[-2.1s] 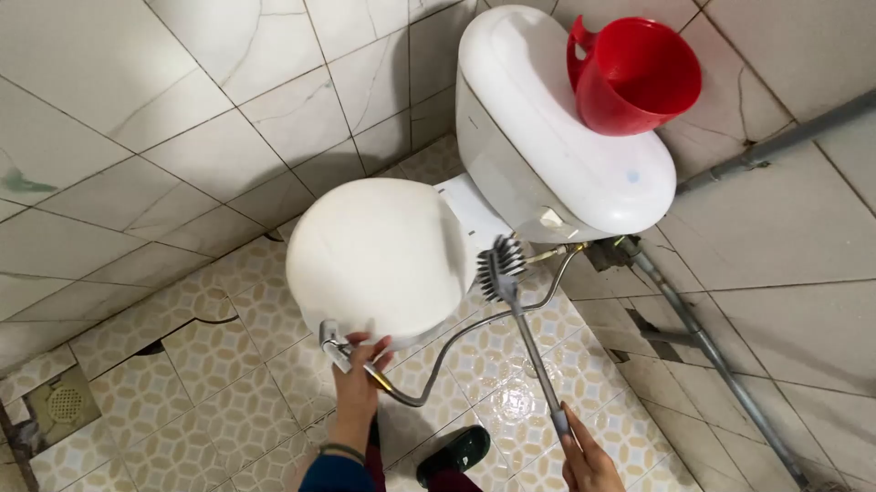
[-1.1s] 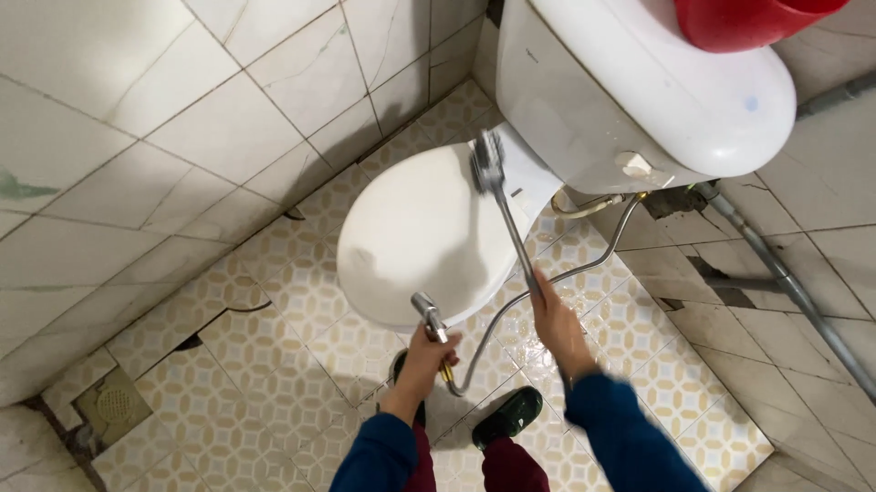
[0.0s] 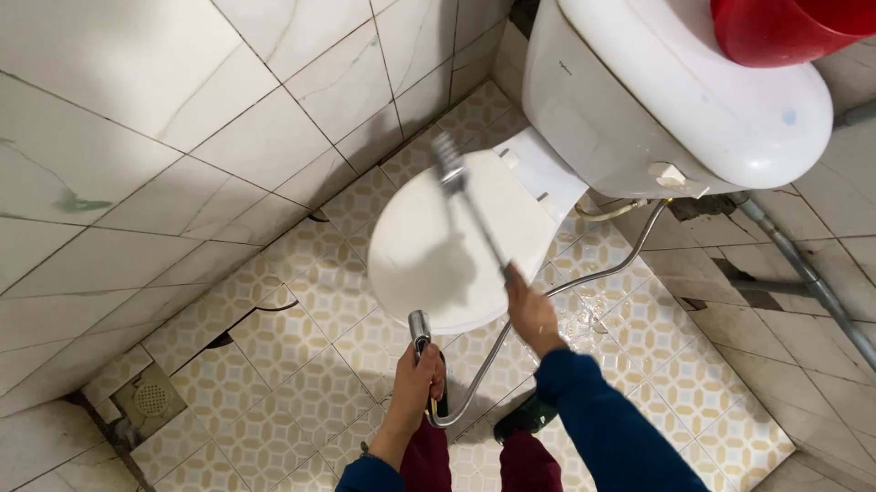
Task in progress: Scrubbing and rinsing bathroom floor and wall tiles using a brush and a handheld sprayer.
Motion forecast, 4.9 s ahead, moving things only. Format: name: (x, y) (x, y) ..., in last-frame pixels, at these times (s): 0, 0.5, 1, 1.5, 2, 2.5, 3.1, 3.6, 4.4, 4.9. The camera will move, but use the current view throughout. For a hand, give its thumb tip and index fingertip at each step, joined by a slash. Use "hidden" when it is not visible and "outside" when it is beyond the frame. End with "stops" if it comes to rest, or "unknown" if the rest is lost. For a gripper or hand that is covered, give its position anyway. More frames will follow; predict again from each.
grey long-handled toilet brush: (491, 243) (495, 213) (455, 237) (464, 372) (529, 388) (538, 361) (496, 403) (537, 374) (512, 419) (586, 230)
chrome handheld sprayer with hose: (420, 336) (395, 317) (383, 333) (409, 397) (444, 428) (438, 410) (449, 407) (450, 403) (464, 388) (464, 357)
left hand: (436, 342)/(436, 363) (410, 323)/(406, 344) (398, 335)/(399, 355) (422, 393)/(428, 413) (461, 428)/(461, 447) (453, 415)/(451, 434) (466, 417)/(459, 435) (467, 414)/(458, 430) (477, 401)/(467, 414) (480, 371)/(466, 384)
right hand: (507, 282)/(510, 263) (507, 250)/(506, 232) (474, 266)/(473, 247) (507, 408)/(491, 376) (567, 445)/(560, 410) (559, 413)/(559, 393) (514, 466)/(518, 433) (537, 434)/(544, 414) outside/(517, 471) (611, 252)/(604, 235)

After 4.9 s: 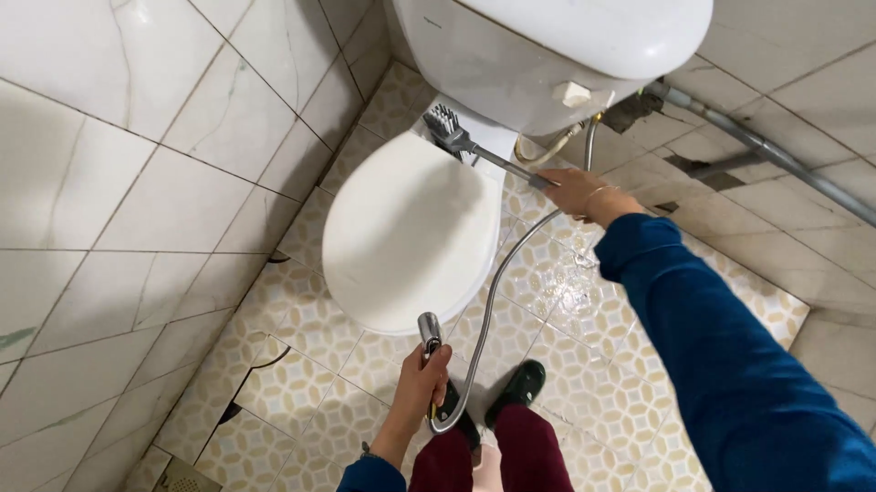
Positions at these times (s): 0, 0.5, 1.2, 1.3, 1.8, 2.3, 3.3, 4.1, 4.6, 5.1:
grey long-handled toilet brush: (517, 171) (536, 187) (557, 181) (551, 172) (600, 205) (771, 219) (765, 110) outside outside (580, 23)
chrome handheld sprayer with hose: (431, 339) (446, 279) (470, 242) (471, 242) (476, 226) outside (402, 13) (349, 59) (358, 43) (352, 56)
red plastic water scoop: outside outside outside outside outside outside (380, 65) (375, 87) (379, 80) (371, 91)
left hand: (450, 346)/(443, 364) (467, 286)/(461, 302) (494, 247)/(487, 264) (494, 246)/(487, 264) (512, 239)/(495, 247) outside (447, 35)/(448, 38) (390, 84)/(399, 71) (403, 69)/(395, 58) (398, 73)/(379, 52)
right hand: (546, 184)/(537, 169) (572, 214)/(564, 195) (586, 214)/(582, 188) (580, 206)/(573, 179) (632, 244)/(629, 220) (807, 370)/(797, 309) (765, 209)/(780, 167) (610, 84)/(614, 67) (594, 10)/outside (655, 91)/(645, 37)

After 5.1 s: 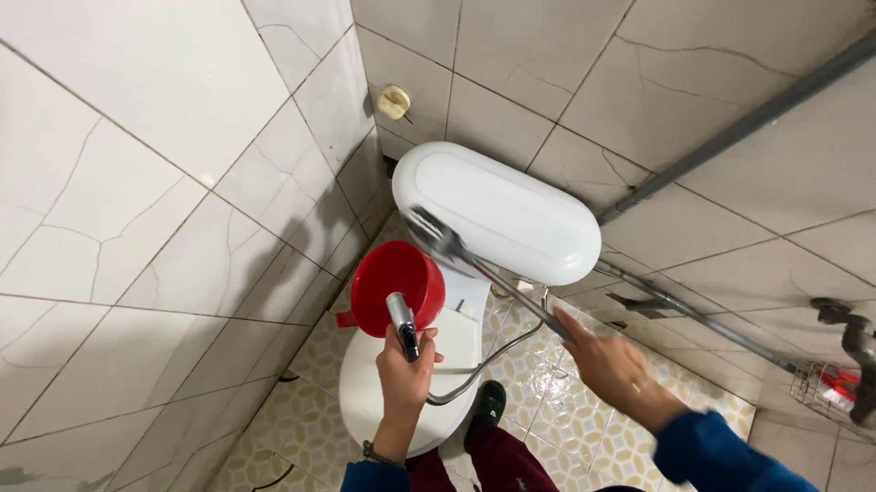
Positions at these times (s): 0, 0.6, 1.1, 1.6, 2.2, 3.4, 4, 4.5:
grey long-handled toilet brush: (523, 299) (510, 270) (464, 202) (568, 278) (484, 369) (539, 364) (520, 369) (583, 351)
chrome handheld sprayer with hose: (404, 328) (392, 343) (402, 324) (402, 337) (369, 339) (400, 335) (407, 338) (421, 338)
red plastic water scoop: (396, 288) (387, 303) (398, 283) (403, 289) (376, 293) (394, 289) (394, 291) (403, 290)
left hand: (429, 339)/(418, 322) (417, 351)/(409, 337) (427, 339)/(414, 332) (430, 348)/(416, 338) (398, 351)/(388, 333) (428, 353)/(422, 335) (435, 359)/(427, 343) (445, 359)/(441, 345)
right hand: (564, 344)/(558, 307) (548, 320)/(546, 282) (491, 241)/(490, 217) (559, 328)/(568, 303) (502, 426)/(507, 395) (525, 443)/(539, 407) (513, 450)/(528, 415) (564, 417)/(585, 387)

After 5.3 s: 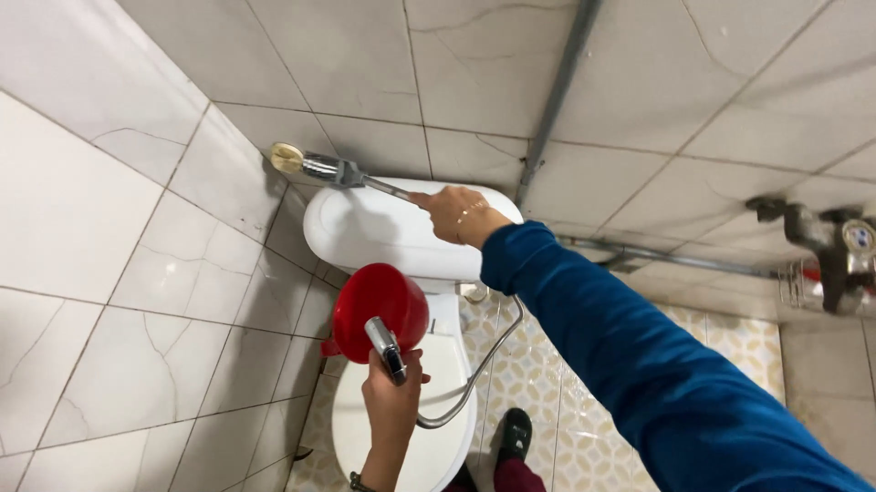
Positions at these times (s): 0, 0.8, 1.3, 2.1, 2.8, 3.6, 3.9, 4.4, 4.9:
grey long-handled toilet brush: (404, 194) (474, 195) (502, 214) (559, 234) (521, 356) (504, 362) (515, 422) (608, 381) (606, 369)
chrome handheld sprayer with hose: (386, 350) (368, 354) (383, 335) (403, 247) (405, 209) (422, 313) (418, 348) (418, 373) (423, 377)
red plastic water scoop: (379, 313) (352, 317) (366, 299) (382, 219) (392, 182) (404, 189) stops
left hand: (411, 355)/(405, 346) (398, 358)/(384, 345) (411, 345)/(401, 337) (426, 262)/(409, 255) (420, 226)/(410, 217) (445, 332)/(430, 310) (435, 365)/(427, 359) (441, 388)/(429, 388) (445, 392)/(433, 396)
right hand: (444, 212)/(413, 192) (533, 229)/(495, 200) (555, 243)/(517, 212) (596, 292)/(584, 254) (519, 434)/(530, 394) (496, 385)/(510, 362) outside/(525, 456) (619, 460)/(612, 420) (640, 437)/(625, 405)

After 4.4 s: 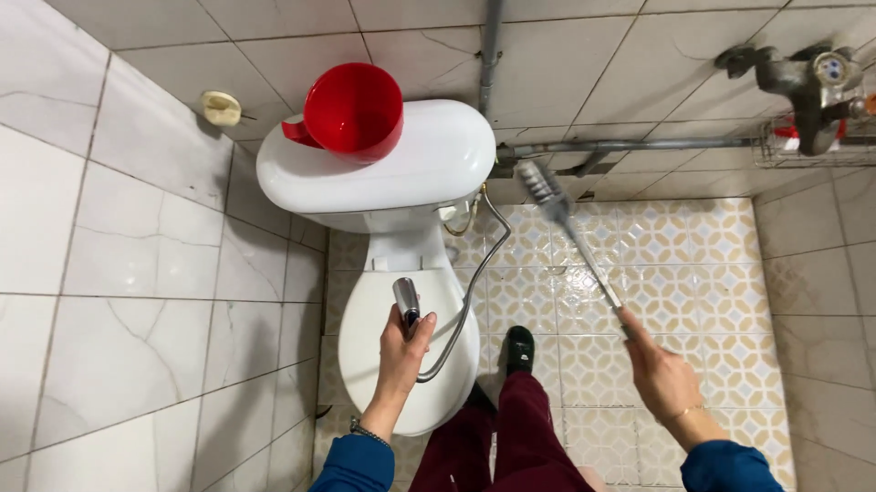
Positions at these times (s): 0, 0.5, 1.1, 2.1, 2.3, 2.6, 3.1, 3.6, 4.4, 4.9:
grey long-handled toilet brush: (598, 277) (595, 266) (586, 273) (620, 254) (586, 233) (608, 249) (594, 256) (607, 223) (586, 226) (602, 214)
chrome handheld sprayer with hose: (408, 306) (414, 309) (435, 324) (466, 332) (472, 329) (463, 336) (462, 339) (455, 346) stops
left hand: (434, 315)/(422, 320) (438, 319)/(428, 327) (461, 328)/(454, 326) (498, 333)/(485, 345) (504, 331)/(490, 341) (494, 334)/(482, 344) (494, 337)/(481, 346) (485, 343)/(473, 351) stops
right hand: (618, 347)/(607, 313) (635, 322)/(617, 297) (641, 298)/(612, 267) (670, 276)/(638, 259) (631, 251)/(603, 237) (661, 266)/(628, 250) (638, 274)/(609, 256) (638, 229)/(608, 222) (647, 228)/(588, 213) (664, 217)/(606, 204)

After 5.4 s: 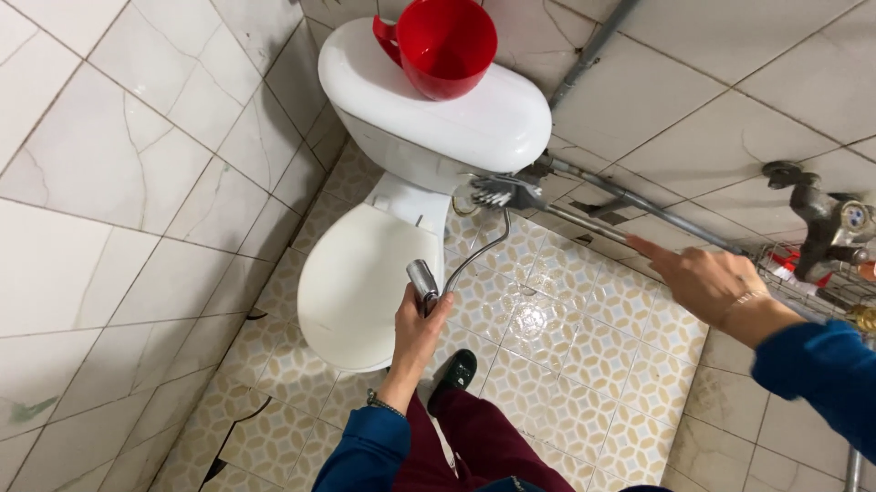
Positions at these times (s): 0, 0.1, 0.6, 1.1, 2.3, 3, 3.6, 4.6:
grey long-handled toilet brush: (623, 239) (636, 247) (617, 265) (594, 299) (497, 278) (443, 227) (412, 201) (270, 148)
chrome handheld sprayer with hose: (424, 287) (425, 287) (436, 287) (451, 279) (505, 261) (381, 264) (278, 268) (221, 158)
left hand: (450, 297)/(440, 296) (449, 296)/(439, 296) (462, 297)/(450, 299) (481, 292)/(462, 280) (529, 280)/(511, 262) (408, 279)/(399, 269) (301, 267)/(299, 258) (253, 167)/(248, 171)
right hand: (681, 270)/(634, 235) (694, 279)/(644, 241) (658, 298)/(628, 258) (601, 330)/(599, 313) (504, 291)/(498, 281) (462, 266)/(456, 240) (431, 227)/(425, 206) (284, 179)/(288, 163)

